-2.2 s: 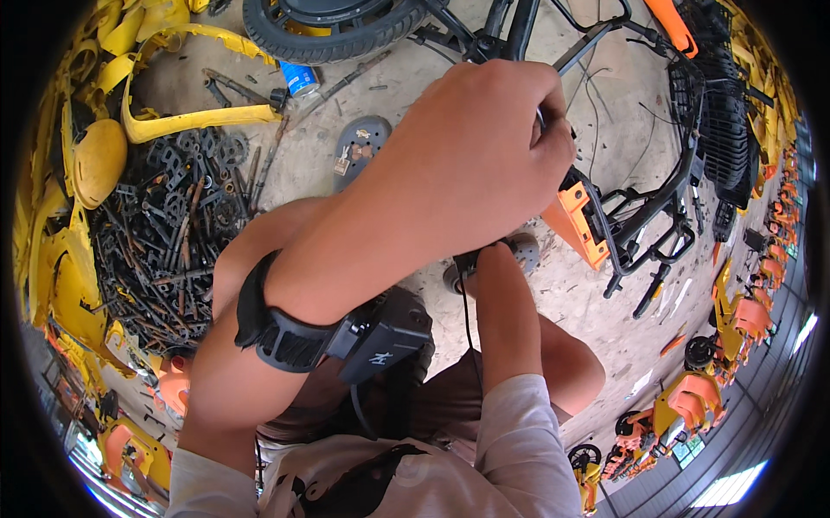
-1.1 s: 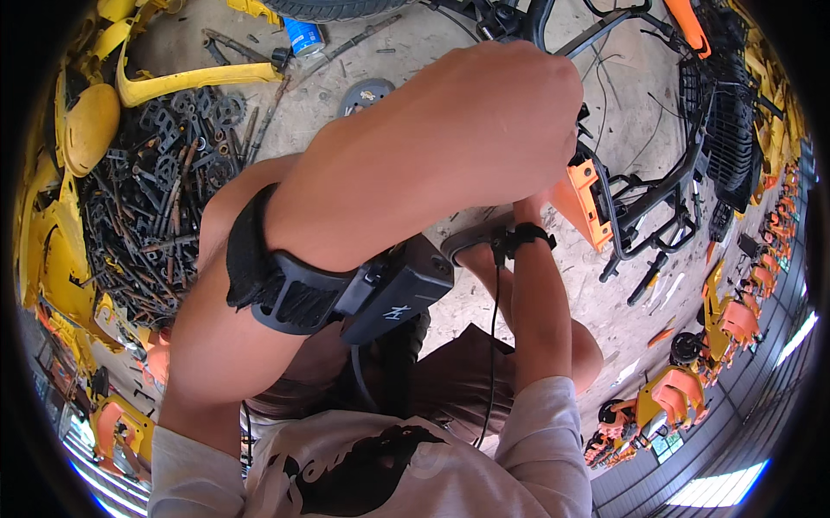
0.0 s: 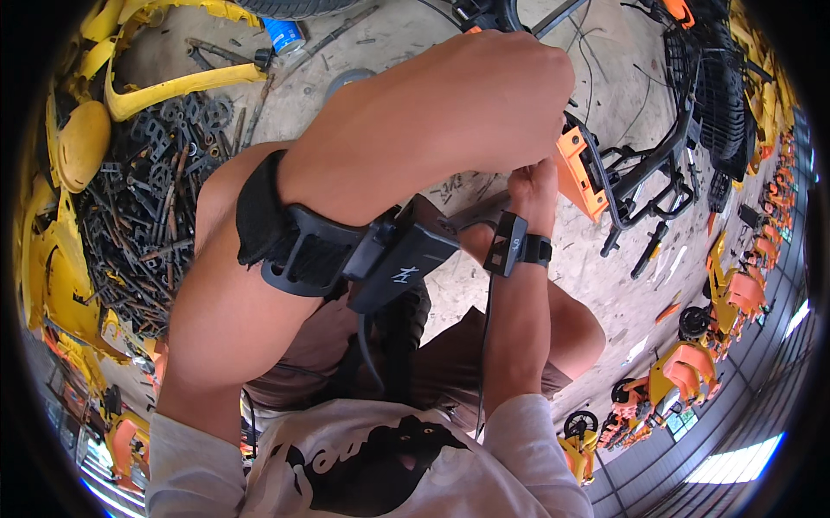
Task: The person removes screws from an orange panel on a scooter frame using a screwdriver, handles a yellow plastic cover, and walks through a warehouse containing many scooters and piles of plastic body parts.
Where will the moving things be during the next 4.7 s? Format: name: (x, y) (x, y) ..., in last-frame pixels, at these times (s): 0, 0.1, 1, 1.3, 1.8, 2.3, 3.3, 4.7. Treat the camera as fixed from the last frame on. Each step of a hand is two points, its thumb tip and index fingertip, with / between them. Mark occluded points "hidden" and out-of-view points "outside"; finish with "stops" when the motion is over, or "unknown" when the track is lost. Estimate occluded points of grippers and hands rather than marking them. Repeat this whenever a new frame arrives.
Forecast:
small dark metal hand tool (screwdriver/wrench): hidden hidden (436, 59) (457, 80) (486, 113) (507, 141) hidden hidden
left hand: (543, 120)/(511, 116) (537, 120)/(500, 114) (514, 94)/(477, 90) (498, 96)/(474, 97) (495, 98)/(466, 92) (519, 115)/(488, 99) (603, 114)/(560, 112) (539, 183)/(525, 174)
right hand: (542, 140)/(533, 133) (540, 135)/(533, 126) (444, 60)/(452, 66) (432, 67)/(442, 65) (467, 119)/(476, 124) (506, 146)/(511, 151) (527, 130)/(513, 113) (478, 141)/(480, 138)

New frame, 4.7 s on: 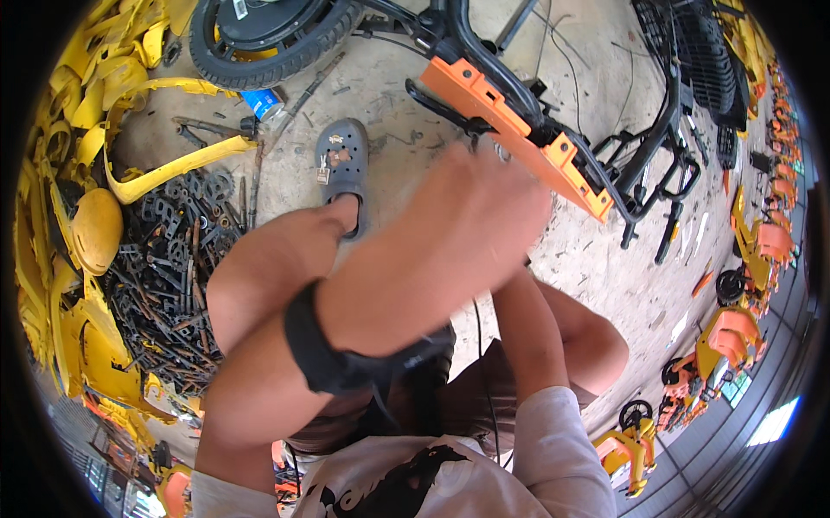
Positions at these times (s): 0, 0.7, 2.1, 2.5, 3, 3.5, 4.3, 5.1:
small dark metal hand tool (screwdriver/wrench): hidden (492, 144) hidden (420, 112) (435, 140) (448, 136) (483, 156) (487, 145)
left hand: (519, 218)/(504, 210) (540, 265)/(533, 265) (535, 255)/(530, 251) (505, 262)/(505, 245) (503, 251)/(484, 244) (510, 256)/(490, 253) (500, 247)/(493, 240) (481, 264)/(509, 219)
right hand: (472, 166)/(474, 162) (489, 148)/(490, 147) (473, 115)/(470, 112) (411, 110)/(411, 108) (430, 138)/(431, 135) (439, 130)/(442, 136) (476, 155)/(482, 159) (522, 175)/(529, 172)

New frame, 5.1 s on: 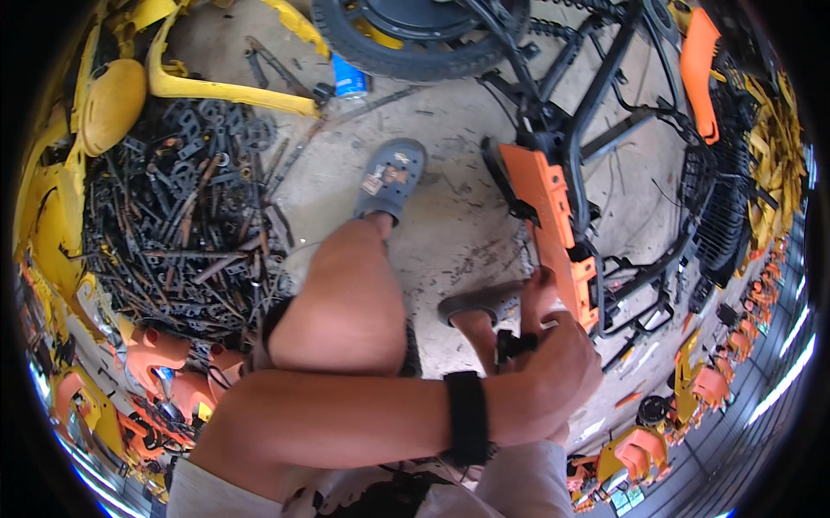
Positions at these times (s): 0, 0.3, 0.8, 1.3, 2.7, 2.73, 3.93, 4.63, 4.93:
small dark metal hand tool (screwdriver/wrench): (525, 230) (535, 230) (482, 186) (486, 209) (465, 192) (463, 196) (492, 245) (498, 219) (507, 214)
left hand: (502, 341)/(537, 315) (516, 356)/(543, 340) (544, 366)/(538, 361) (542, 370)/(539, 362) (552, 356)/(546, 353) (552, 356)/(546, 353) (520, 375)/(508, 360) (517, 383)/(517, 372) (523, 380)/(522, 371)
right hand: (535, 264)/(540, 263) (548, 233)/(549, 227) (476, 177)/(483, 177) (482, 205)/(487, 210) (461, 186)/(466, 183) (461, 192)/(466, 189) (481, 249)/(477, 243) (510, 217)/(504, 214) (513, 216)/(505, 209)

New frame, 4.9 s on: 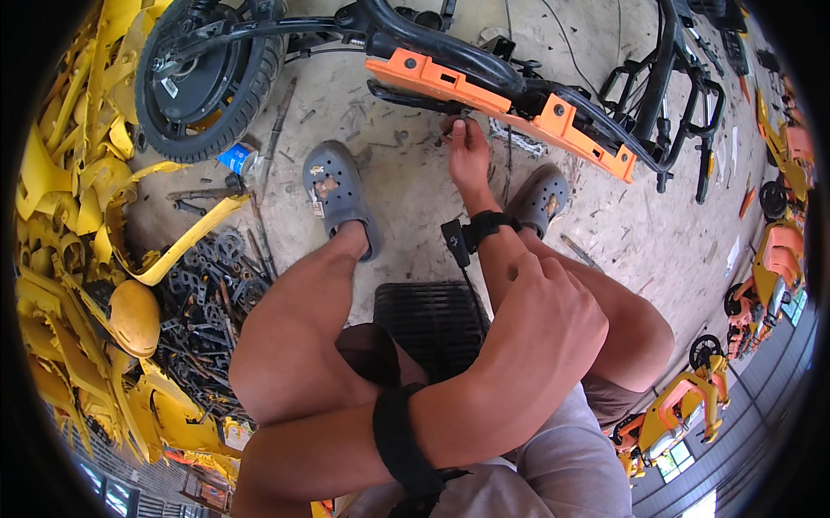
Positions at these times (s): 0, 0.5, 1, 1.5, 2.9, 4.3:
small dark metal hand tool (screwdriver/wrench): (453, 124) (460, 125) (474, 121) (494, 130) (515, 141) (479, 152)
left hand: (544, 321)/(536, 311) (534, 319)/(528, 302) (536, 312)/(531, 307) (557, 308)/(550, 298) (594, 315)/(585, 308) (580, 328)/(576, 304)
right hand: (459, 121)/(448, 121) (461, 121)/(456, 119) (468, 123)/(478, 124) (500, 139)/(503, 142) (538, 158)/(540, 162) (464, 146)/(473, 141)

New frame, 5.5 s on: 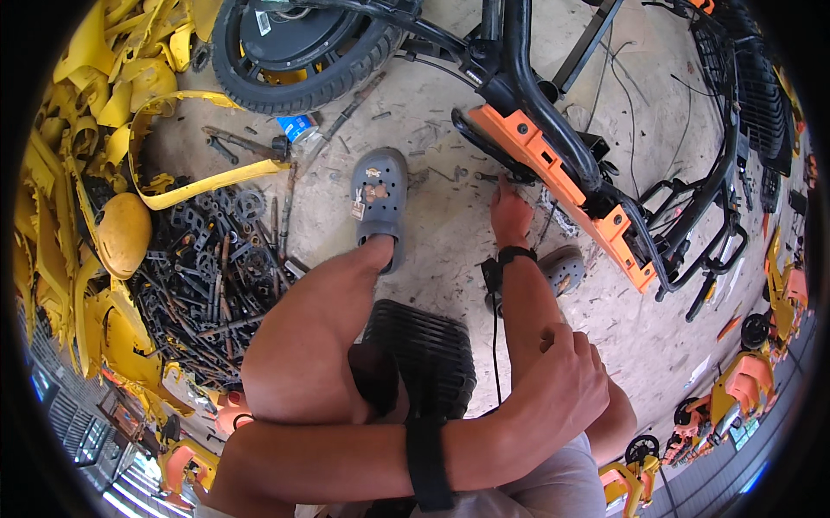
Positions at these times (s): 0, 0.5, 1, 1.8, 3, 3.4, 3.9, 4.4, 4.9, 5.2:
small dark metal hand tool (screwdriver/wrench): (494, 179) (510, 201) (516, 210) (515, 179) (546, 189) (562, 211) (543, 197) (526, 185) (513, 190) (540, 194)
left hand: (562, 379)/(564, 365) (573, 383)/(575, 366) (580, 371)/(578, 353) (573, 376)/(570, 356) (585, 383)/(577, 367) (590, 382)/(582, 359) (527, 378)/(520, 357) (485, 368)/(480, 351) (493, 370)/(485, 355) (495, 371)/(487, 357)
right hand: (496, 191)/(501, 177) (503, 206)/(511, 200) (538, 198)/(532, 196) (531, 185)/(525, 175) (542, 196)/(548, 197) (568, 231)/(572, 229) (491, 161)/(481, 158) (508, 178)/(513, 183) (522, 180)/(519, 180) (536, 187)/(530, 187)

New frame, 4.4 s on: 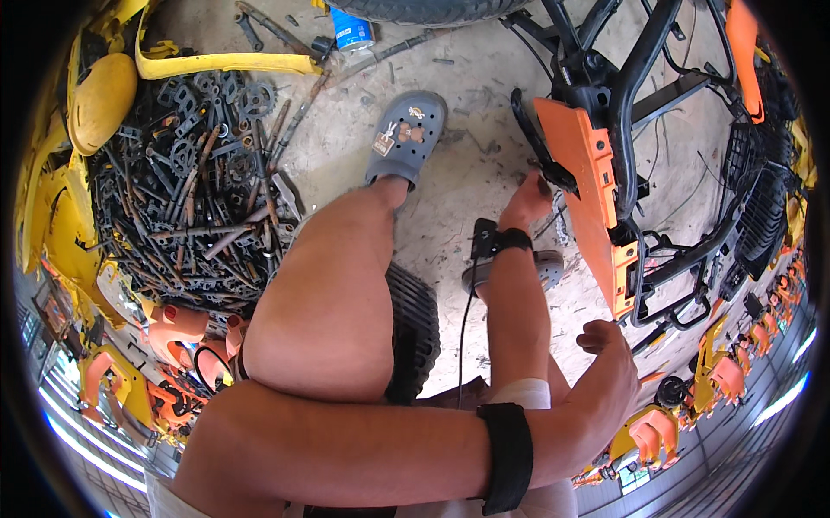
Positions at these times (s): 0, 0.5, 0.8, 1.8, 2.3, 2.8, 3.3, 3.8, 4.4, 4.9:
small dark metal hand tool (screwdriver/wrench): (541, 183) (527, 182) (553, 197) (558, 185) (552, 197) (543, 191) (541, 195) (531, 221) (533, 190) (538, 175)
left hand: (515, 352)/(509, 334) (517, 355)/(510, 338) (520, 356)/(513, 341) (523, 375)/(515, 362) (548, 392)/(540, 381) (580, 420)/(573, 409) (583, 389)/(577, 378) (572, 384)/(576, 365) stops
right hand: (529, 170)/(529, 176) (540, 177)/(535, 175) (552, 189)/(545, 187) (576, 192)/(568, 178) (573, 188)/(561, 181) (554, 197)/(544, 196) (537, 201)/(545, 199) (554, 214)/(556, 223) (558, 195)/(558, 186) (562, 190)/(555, 178)

